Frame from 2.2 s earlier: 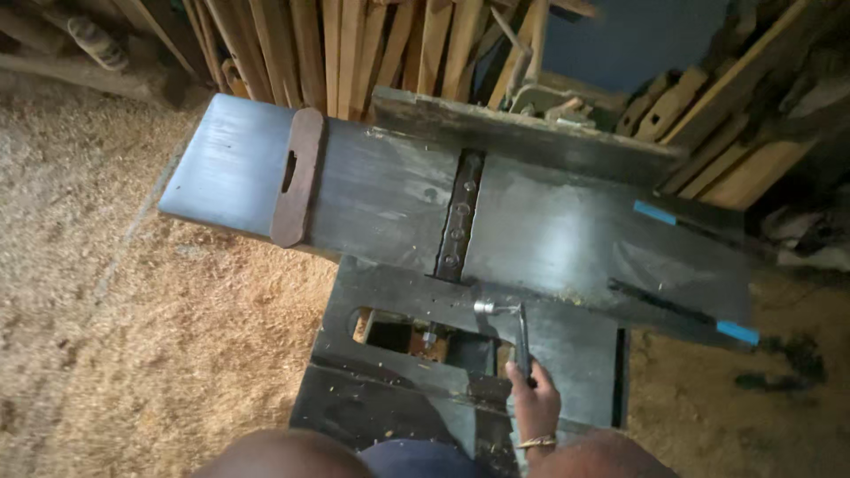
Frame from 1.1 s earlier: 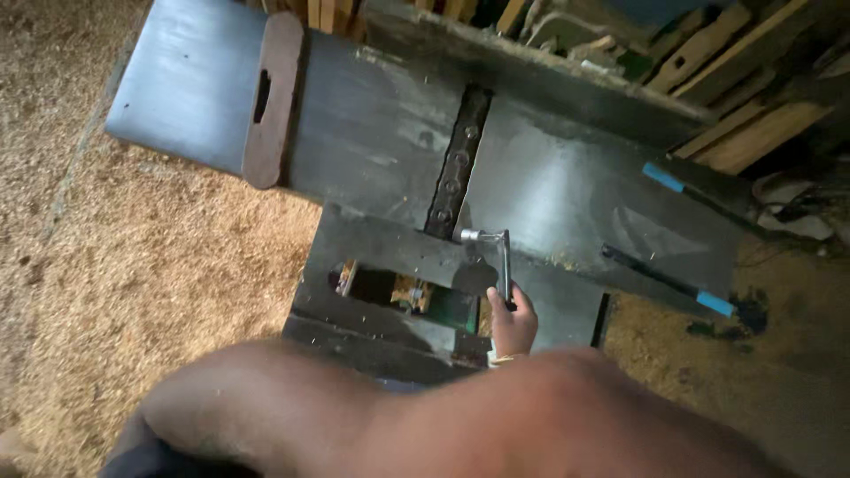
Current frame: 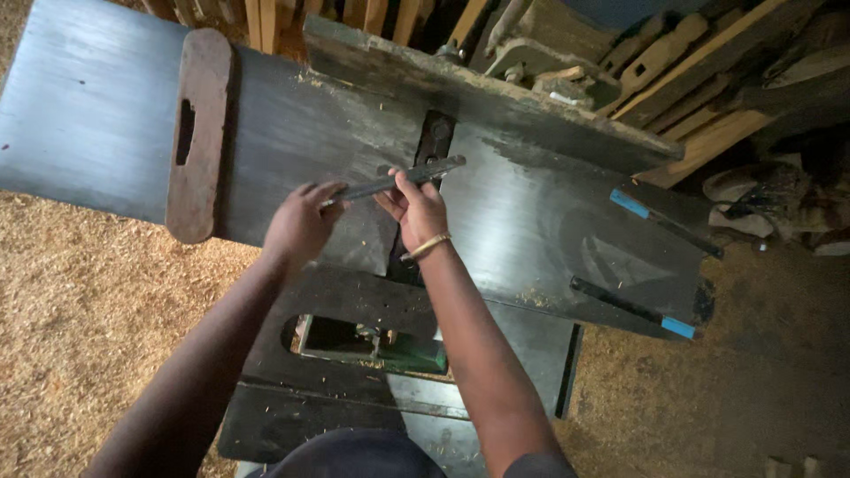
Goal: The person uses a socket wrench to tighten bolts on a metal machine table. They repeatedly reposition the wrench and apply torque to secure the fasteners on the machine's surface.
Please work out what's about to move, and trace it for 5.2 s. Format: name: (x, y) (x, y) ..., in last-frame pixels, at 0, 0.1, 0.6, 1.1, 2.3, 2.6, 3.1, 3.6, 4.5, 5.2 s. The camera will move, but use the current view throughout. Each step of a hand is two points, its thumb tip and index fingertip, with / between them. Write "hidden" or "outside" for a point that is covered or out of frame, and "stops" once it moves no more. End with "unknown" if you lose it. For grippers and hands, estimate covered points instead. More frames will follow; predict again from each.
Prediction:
L-shaped metal socket wrench: (392, 182) (393, 171) (392, 151) (388, 141) (389, 130) (405, 124) (398, 129) (411, 139) (451, 300) (420, 216)
left hand: (344, 205)/(342, 183) (343, 186)/(340, 167) (336, 159)/(339, 139) (340, 136)/(342, 117) (351, 118)/(350, 84) (377, 114)/(376, 91) (367, 117)/(375, 63) (412, 103)/(387, 101) (361, 338)/(357, 330) (389, 356)/(366, 356)
right hand: (402, 175)/(396, 176) (401, 166)/(396, 166) (399, 149)/(400, 150) (399, 139)/(395, 138) (465, 181)/(456, 157) (462, 184)/(474, 163) (413, 118)/(387, 87) (418, 100)/(398, 96) (426, 318)/(422, 333) (433, 189)/(422, 194)

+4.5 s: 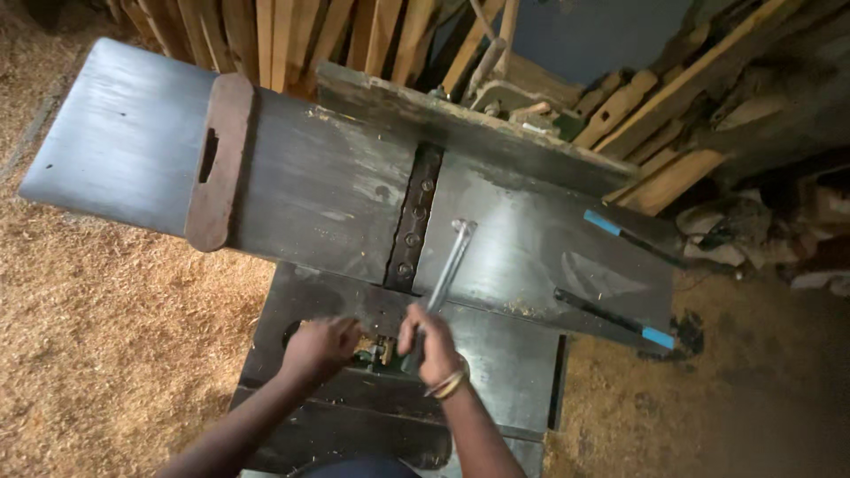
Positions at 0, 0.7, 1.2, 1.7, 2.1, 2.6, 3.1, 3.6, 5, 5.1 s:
L-shaped metal socket wrench: (442, 288) (413, 218) (401, 208) (383, 153) (393, 204) (476, 203) (488, 188) (448, 249) (441, 256) (435, 257)
left hand: (358, 330)/(354, 325) (383, 356)/(361, 358) (385, 343)/(365, 355) (386, 347)/(366, 358) (385, 348)/(363, 358) (383, 351)/(361, 361) (385, 351)/(365, 356) (386, 344)/(366, 355) (391, 346)/(368, 360) (392, 348)/(371, 360)
right hand: (419, 304)/(416, 321) (425, 195)/(415, 199) (417, 185)/(410, 188) (414, 150)/(399, 143) (416, 186)/(403, 190) (465, 210)/(477, 213) (481, 194)/(488, 186) (435, 248)/(447, 232) (428, 242)/(451, 231) (427, 241)/(437, 241)

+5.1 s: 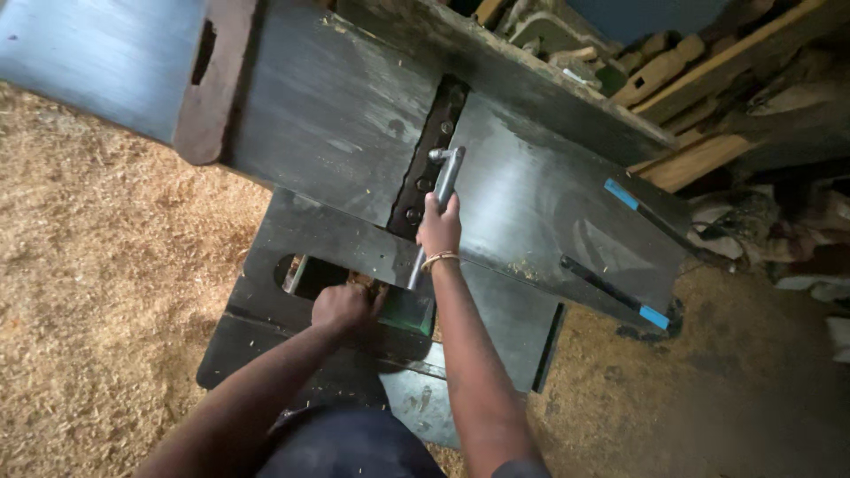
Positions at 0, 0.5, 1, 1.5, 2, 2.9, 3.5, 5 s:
L-shaped metal socket wrench: (438, 212) (410, 185) (387, 119) (386, 108) (388, 99) (391, 99) (410, 97) (410, 194)
left hand: (383, 300)/(359, 309) (367, 204)/(363, 178) (341, 108)/(344, 96) (350, 92)/(355, 81) (362, 76)/(364, 63) (375, 101)/(345, 72) (398, 90)/(381, 77) (371, 220)/(363, 226)
right hand: (433, 194)/(442, 195) (432, 171)/(426, 172) (406, 120)/(395, 119) (397, 121)/(382, 132) (443, 171)/(450, 155) (445, 168)/(455, 154) (407, 84)/(374, 54) (375, 205)/(370, 222)

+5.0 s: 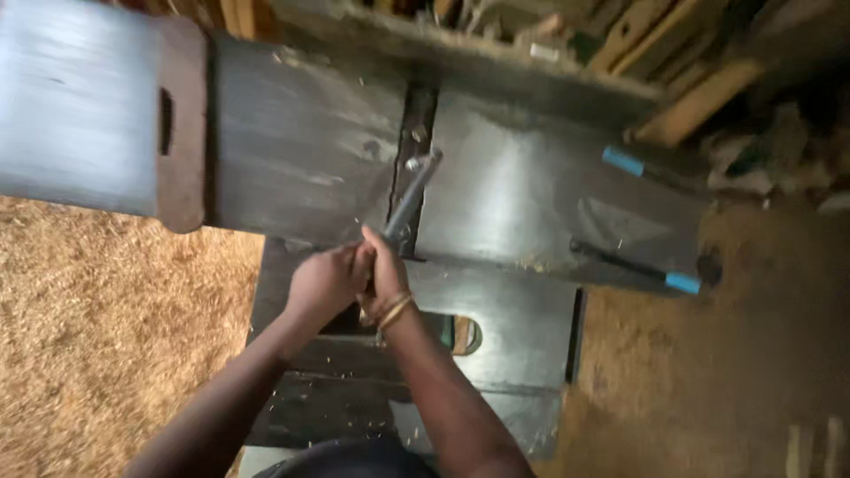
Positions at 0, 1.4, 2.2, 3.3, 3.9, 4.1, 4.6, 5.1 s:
L-shaped metal socket wrench: (401, 215) (519, 256) (432, 221) (417, 222) (466, 181) (469, 132) (457, 197) (434, 236)
left hand: (366, 252)/(361, 257) (410, 170)/(408, 163) (365, 285)/(357, 258) (384, 314)/(366, 320) stops
right hand: (370, 232)/(368, 250) (507, 266)/(505, 276) (425, 230)/(422, 223) (397, 226)/(408, 225) (467, 197)/(482, 189) (477, 129)/(468, 122) (447, 212)/(463, 199) (425, 250)/(438, 229)

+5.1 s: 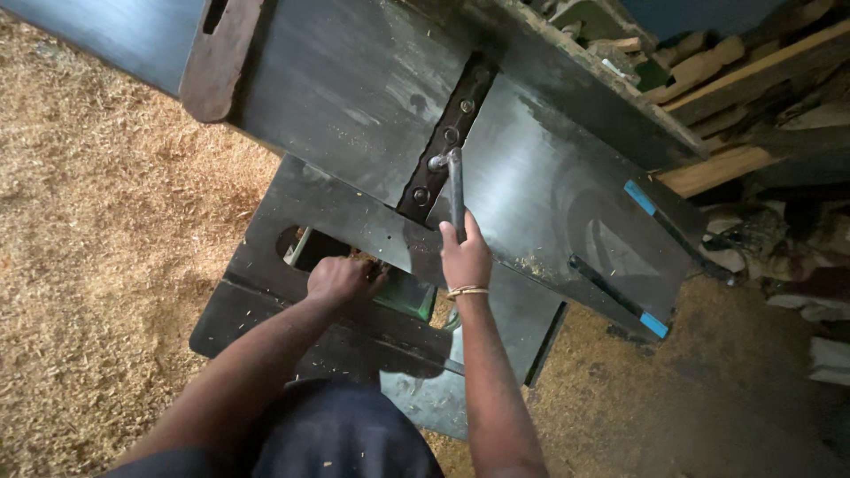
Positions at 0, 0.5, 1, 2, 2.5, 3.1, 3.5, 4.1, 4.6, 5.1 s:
L-shaped metal socket wrench: (458, 215) (442, 226) (503, 150) (438, 259) (463, 242) (520, 158) (474, 151) (448, 53) (443, 49) (444, 30)
left hand: (388, 278)/(365, 276) (387, 279)/(365, 279) (387, 276)/(369, 270) (388, 280)/(360, 281) (388, 278)/(363, 276) (386, 275)/(361, 275) (363, 190)/(352, 193) (414, 43)/(404, 35) (409, 31)/(402, 30) (414, 6)/outside
right hand: (446, 225)/(462, 210) (424, 225)/(434, 222) (501, 151)/(500, 143) (430, 246)/(425, 249) (452, 245)/(465, 233) (510, 165)/(524, 153) (503, 142)/(493, 137) (460, 59)/(461, 56) (485, 86)/(480, 89) (506, 118)/(507, 85)

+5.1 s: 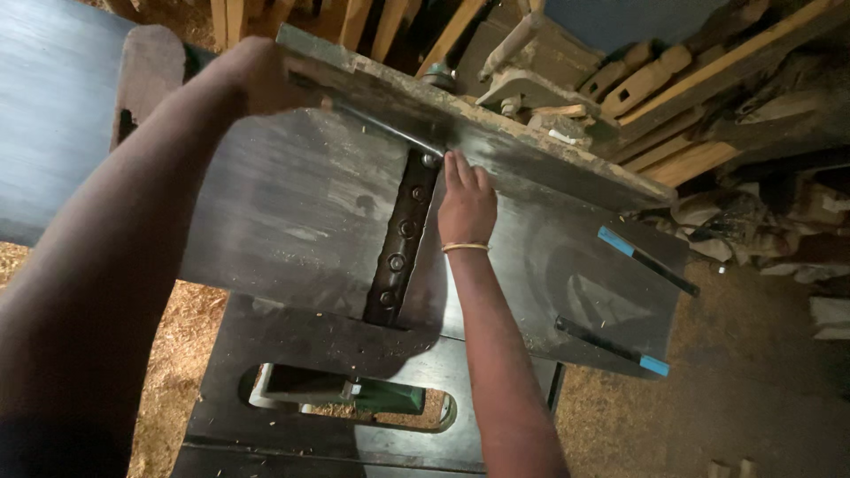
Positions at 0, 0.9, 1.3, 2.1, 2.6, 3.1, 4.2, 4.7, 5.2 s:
L-shaped metal socket wrench: (365, 117) (381, 139) (383, 146) (401, 199) (484, 180) (518, 194) (509, 287) stops
left hand: (324, 107)/(322, 87) (346, 134)/(350, 87) (369, 98)/(346, 103) (356, 222)/(337, 236) (338, 399)/(325, 395) (355, 391)/(330, 388) (355, 377)/(341, 372) (363, 374)/(341, 375) (371, 372)/(364, 373)
right hand: (456, 188)/(449, 155) (395, 103)/(366, 112) (382, 95)/(366, 102) (369, 191)/(365, 199) (491, 216)/(510, 210) (512, 232)/(522, 229) (415, 143)/(428, 151) (422, 150)/(434, 140) (424, 386)/(431, 364)

